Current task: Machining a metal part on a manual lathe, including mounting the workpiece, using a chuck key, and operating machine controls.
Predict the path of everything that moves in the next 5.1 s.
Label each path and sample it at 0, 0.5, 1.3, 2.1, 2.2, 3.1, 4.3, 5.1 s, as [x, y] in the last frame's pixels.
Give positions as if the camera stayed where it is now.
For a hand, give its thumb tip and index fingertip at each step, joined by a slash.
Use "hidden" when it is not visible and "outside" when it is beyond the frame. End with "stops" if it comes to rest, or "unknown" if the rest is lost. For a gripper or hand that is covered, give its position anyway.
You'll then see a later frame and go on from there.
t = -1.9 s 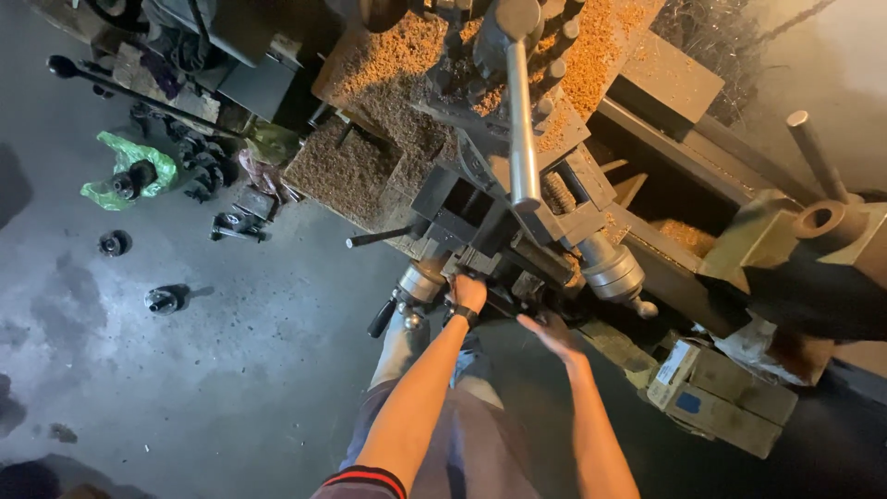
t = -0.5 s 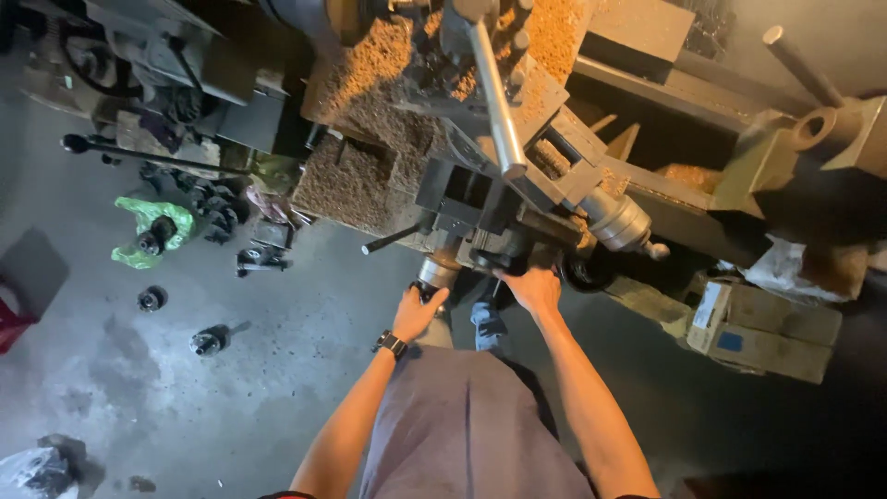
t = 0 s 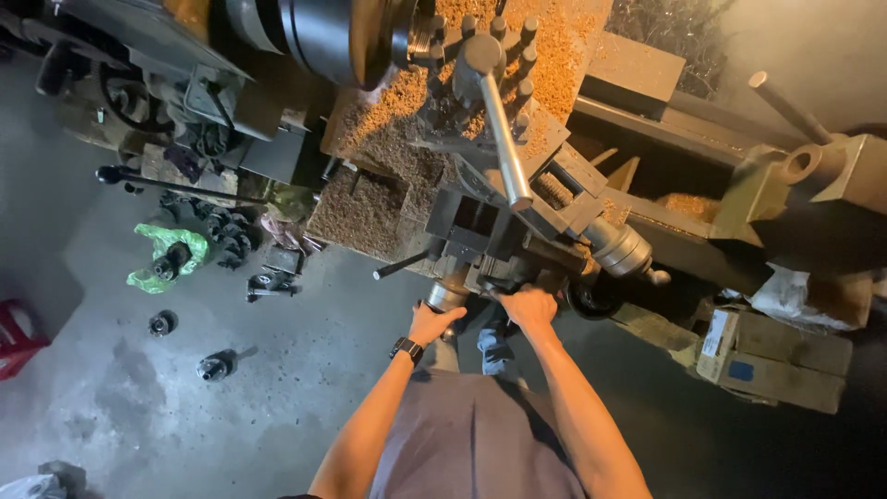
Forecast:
left hand: [464, 312]/[440, 300] [463, 312]/[444, 301] [464, 313]/[444, 298] [464, 315]/[444, 302] [465, 315]/[445, 302] [464, 312]/[438, 301] [503, 299]/[497, 281] [520, 307]/[508, 297]
right hand: [492, 292]/[522, 298] [491, 291]/[509, 295] [488, 287]/[504, 290] [489, 286]/[502, 286] [491, 286]/[503, 286] [484, 291]/[491, 289] [536, 290]/[547, 285] [540, 301]/[543, 282]

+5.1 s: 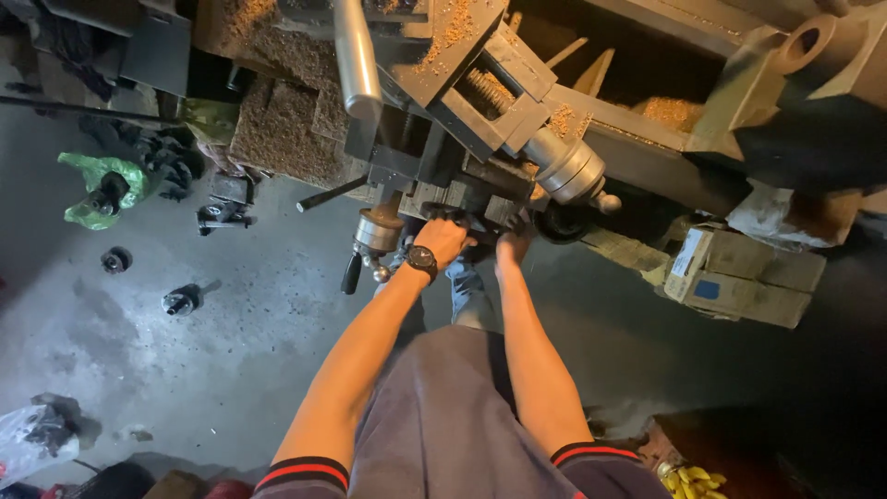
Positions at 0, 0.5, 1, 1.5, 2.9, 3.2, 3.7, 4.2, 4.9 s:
left hand: [475, 242]/[462, 232] [483, 245]/[476, 233] [459, 242]/[444, 235] [480, 242]/[471, 238] [472, 248]/[462, 235] [455, 243]/[449, 231] [480, 250]/[475, 243] [487, 253]/[482, 244] [394, 250]/[353, 241]
right hand: [508, 233]/[512, 212] [496, 221]/[489, 219] [503, 228]/[496, 222] [498, 223]/[495, 228] [503, 233]/[499, 228] [506, 230]/[499, 226] [498, 230]/[489, 235] [504, 232]/[497, 226] [507, 231]/[511, 210]

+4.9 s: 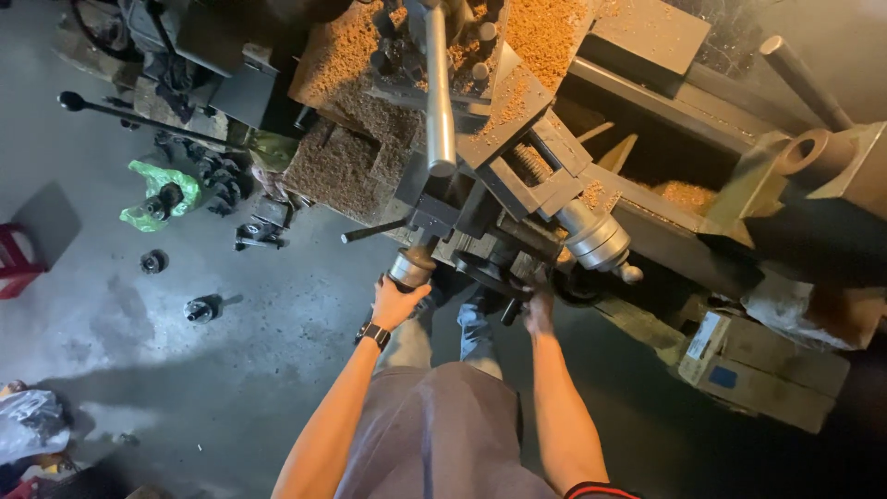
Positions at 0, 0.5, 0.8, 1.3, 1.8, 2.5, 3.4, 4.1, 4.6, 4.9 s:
left hand: [427, 288]/[389, 274] [426, 284]/[406, 279] [426, 285]/[394, 275] [508, 284]/[464, 262] [490, 267]/[478, 275] [504, 283]/[474, 272] [515, 283]/[468, 265] [484, 262]/[481, 268] [500, 273]/[490, 273] [488, 264]/[472, 260]
right hand: [533, 284]/[538, 265] [529, 279]/[522, 285] [519, 299]/[542, 306] [505, 291]/[513, 285] [515, 300]/[528, 295] [499, 288]/[512, 285] [514, 291]/[527, 299] [512, 303]/[524, 301] [499, 288]/[511, 285] [523, 299]/[545, 289]

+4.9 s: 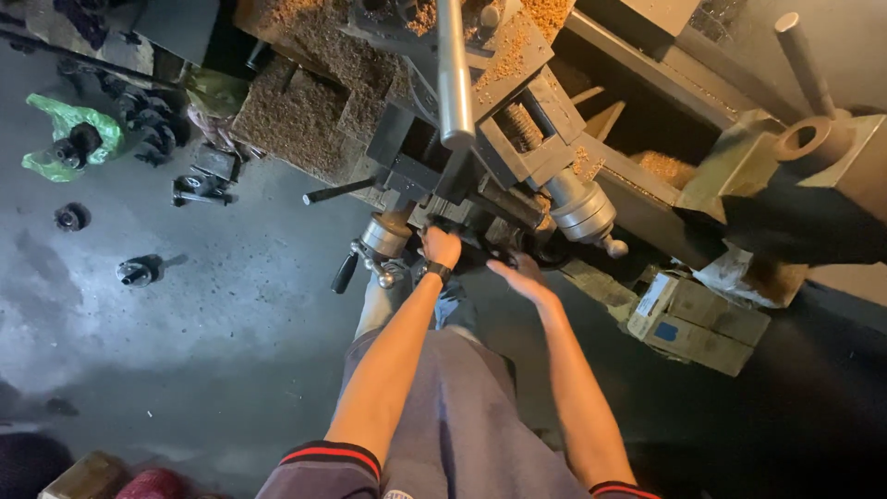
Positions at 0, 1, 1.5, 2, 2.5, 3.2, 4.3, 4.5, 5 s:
left hand: [455, 226]/[438, 222] [465, 258]/[456, 239] [381, 255]/[367, 238] [386, 264]/[367, 248] [388, 265]/[368, 247] [390, 267]/[368, 239] [471, 258]/[459, 245] [476, 256]/[464, 244] [480, 257]/[477, 246]
right hand: [489, 264]/[511, 254] [466, 249]/[486, 253] [458, 248]/[485, 253] [451, 243]/[471, 248] [449, 236]/[466, 239] [494, 236]/[498, 248] [500, 249]/[501, 234] [498, 246]/[502, 232] [493, 236]/[483, 237]

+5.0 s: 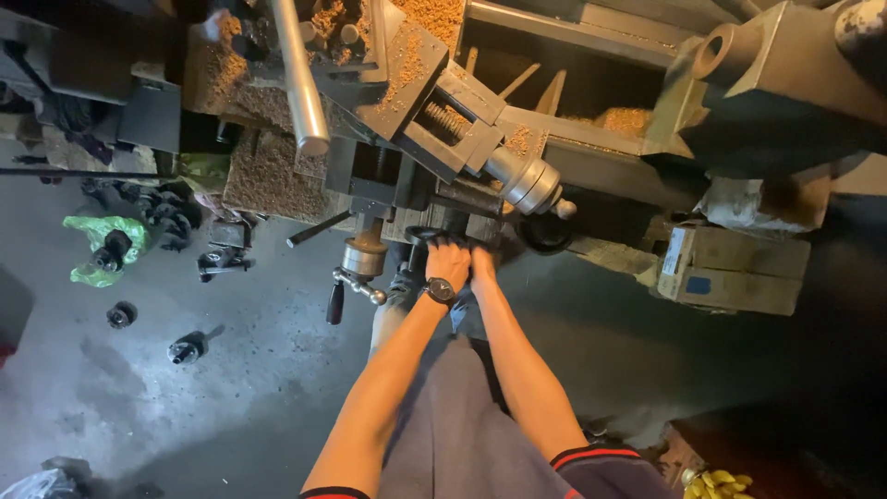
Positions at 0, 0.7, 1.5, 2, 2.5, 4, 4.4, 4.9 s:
left hand: [463, 259]/[458, 249] [443, 259]/[431, 248] [458, 260]/[439, 253] [457, 259]/[449, 253] [446, 262]/[440, 252] [449, 263]/[429, 252] [458, 266]/[439, 260] [452, 267]/[441, 251]
right hand: [473, 235]/[467, 240] [485, 251]/[485, 247] [482, 247]/[482, 248] [479, 242]/[479, 240] [489, 247]/[483, 243] [485, 247]/[478, 244] [468, 247]/[468, 248] [480, 255]/[477, 255]

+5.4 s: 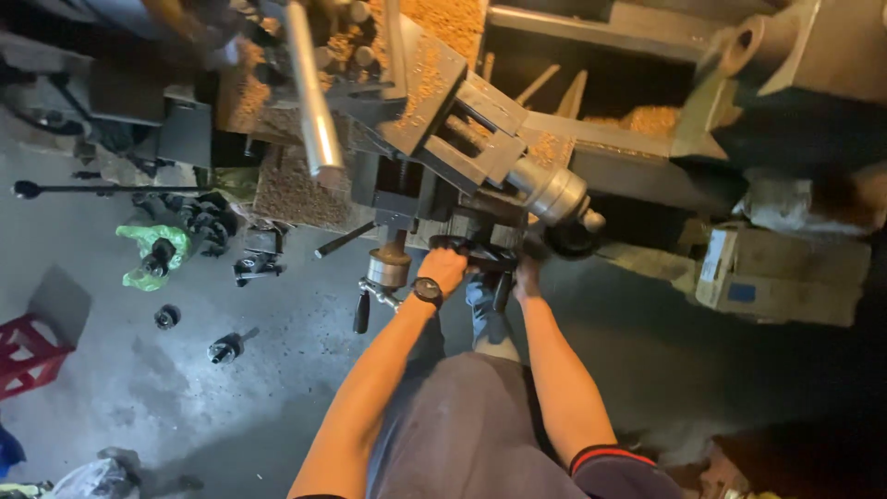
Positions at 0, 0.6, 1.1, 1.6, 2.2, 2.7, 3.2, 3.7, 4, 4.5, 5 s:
left hand: [474, 269]/[457, 266] [487, 265]/[482, 260] [480, 269]/[466, 261] [479, 268]/[464, 261] [491, 268]/[483, 262] [482, 284]/[470, 275] [484, 253]/[472, 258] [465, 248]/[453, 258] [456, 244]/[457, 252] [453, 246]/[452, 254] [473, 250]/[452, 262]
right hand: [517, 249]/[512, 244] [506, 247]/[504, 246] [516, 241]/[518, 235] [521, 246]/[516, 238] [519, 233]/[505, 235] [502, 259]/[510, 241] [480, 263]/[486, 252] [470, 267]/[486, 261] [494, 269]/[507, 233] [478, 269]/[490, 253] [472, 264]/[483, 262]

